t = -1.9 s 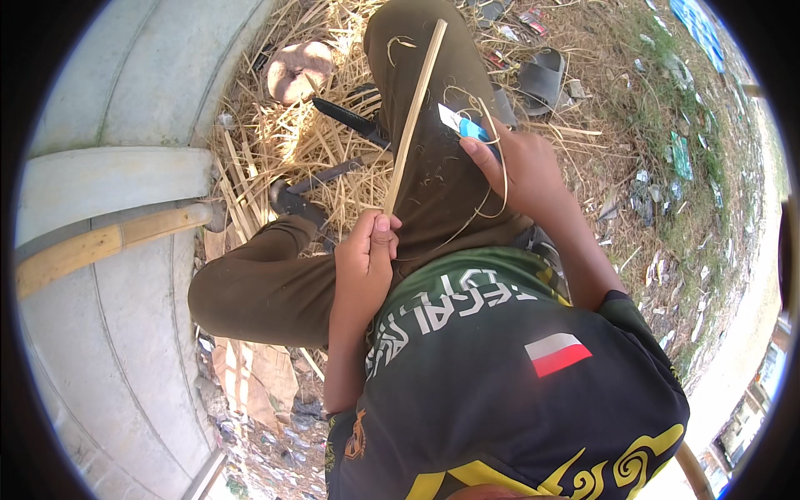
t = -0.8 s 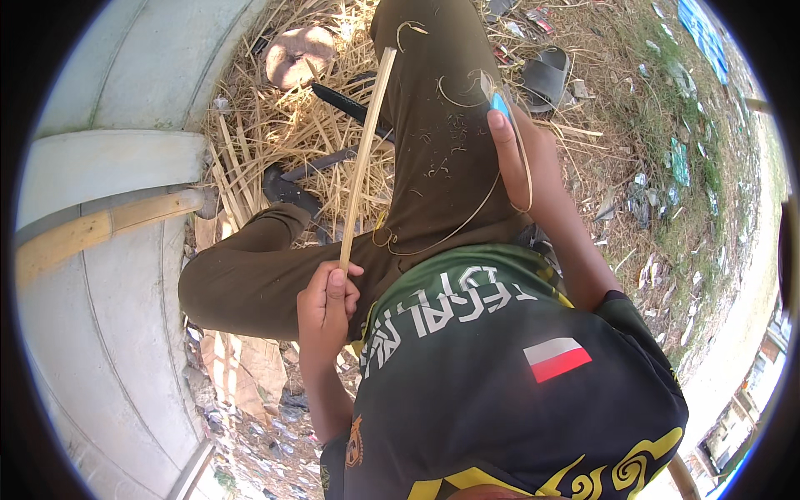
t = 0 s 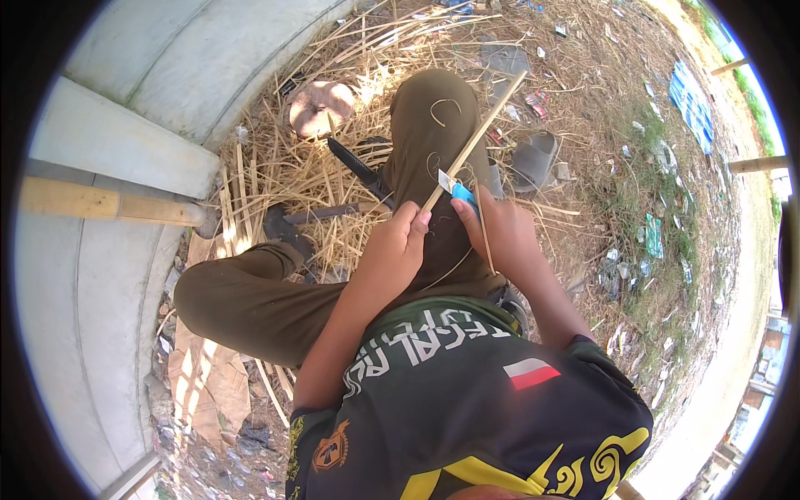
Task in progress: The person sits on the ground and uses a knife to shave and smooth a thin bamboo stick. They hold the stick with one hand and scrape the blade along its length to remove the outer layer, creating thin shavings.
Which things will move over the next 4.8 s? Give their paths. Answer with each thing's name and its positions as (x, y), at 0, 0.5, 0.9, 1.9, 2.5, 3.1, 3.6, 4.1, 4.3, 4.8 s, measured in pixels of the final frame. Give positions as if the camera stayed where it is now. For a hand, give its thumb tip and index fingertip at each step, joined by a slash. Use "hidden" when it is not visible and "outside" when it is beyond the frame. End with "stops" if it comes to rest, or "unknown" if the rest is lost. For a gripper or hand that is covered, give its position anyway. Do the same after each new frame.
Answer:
thin bamboo stick: (466, 151) (442, 182) (421, 215) (384, 213) (449, 179) (439, 180) (434, 196) (404, 238) (388, 261) (318, 289)
left hand: (427, 216)/(419, 233) (401, 254)/(391, 266) (371, 296)/(363, 306) (338, 308)/(336, 321) (407, 253)/(396, 262) (397, 256)/(387, 266) (389, 275)/(382, 283) (357, 322)/(350, 327) (340, 344)/(335, 351) (299, 371)/(299, 378)

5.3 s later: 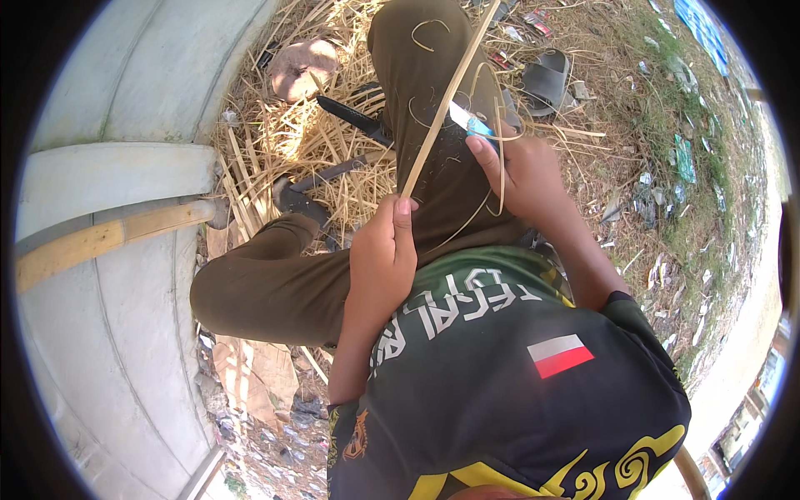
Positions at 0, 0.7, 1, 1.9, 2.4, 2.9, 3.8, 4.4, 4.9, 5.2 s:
thin bamboo stick: (442, 112) (446, 127) (433, 150) (379, 192) (457, 107) (444, 139) (452, 124) (419, 179) (378, 248) (406, 173)
left hand: (407, 203)/(410, 211) (409, 215)/(406, 230) (395, 246)/(392, 258) (354, 297)/(357, 310) (427, 187)/(421, 202) (402, 237)/(398, 248) (418, 213)/(409, 236) (379, 278)/(376, 298) (349, 336)/(358, 348) (371, 274)/(381, 284)

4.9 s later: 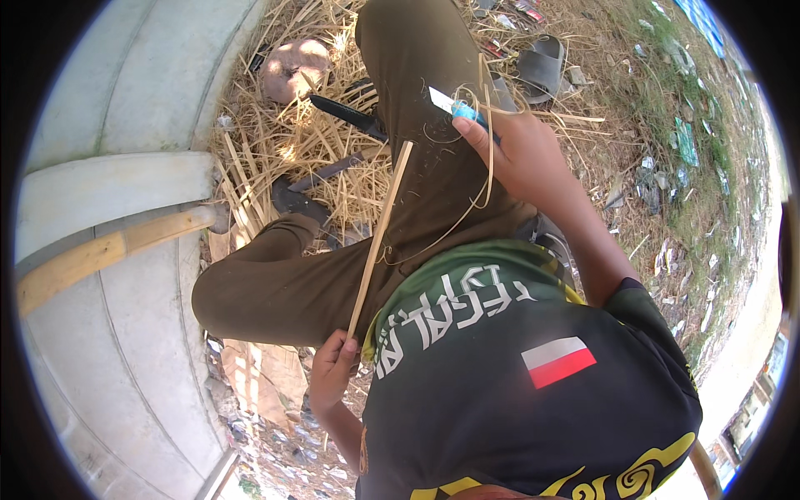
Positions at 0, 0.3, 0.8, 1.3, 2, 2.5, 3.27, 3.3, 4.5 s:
thin bamboo stick: (376, 244) (400, 167) (450, 109) (442, 125) (397, 215) (418, 154) (427, 135) (428, 135) (379, 223)
blue utility knife: (464, 112) (463, 117) (462, 119) (459, 120) (456, 117) (456, 118) (453, 125) (453, 125) (442, 132)
left hand: (350, 334)/(360, 346) (369, 271)/(381, 280) (413, 195)/(422, 208) (403, 219)/(407, 224) (361, 313)/(367, 304) (379, 257)/(376, 249) (389, 236)/(397, 235) (387, 238)/(395, 237) (338, 327)/(350, 326)
right hand: (457, 125)/(491, 138) (457, 130)/(492, 138) (456, 137)/(490, 137) (453, 136)/(492, 141) (449, 134)/(488, 140) (452, 134)/(488, 142) (447, 142)/(487, 143) (446, 142)/(487, 143) (441, 147)/(477, 140)

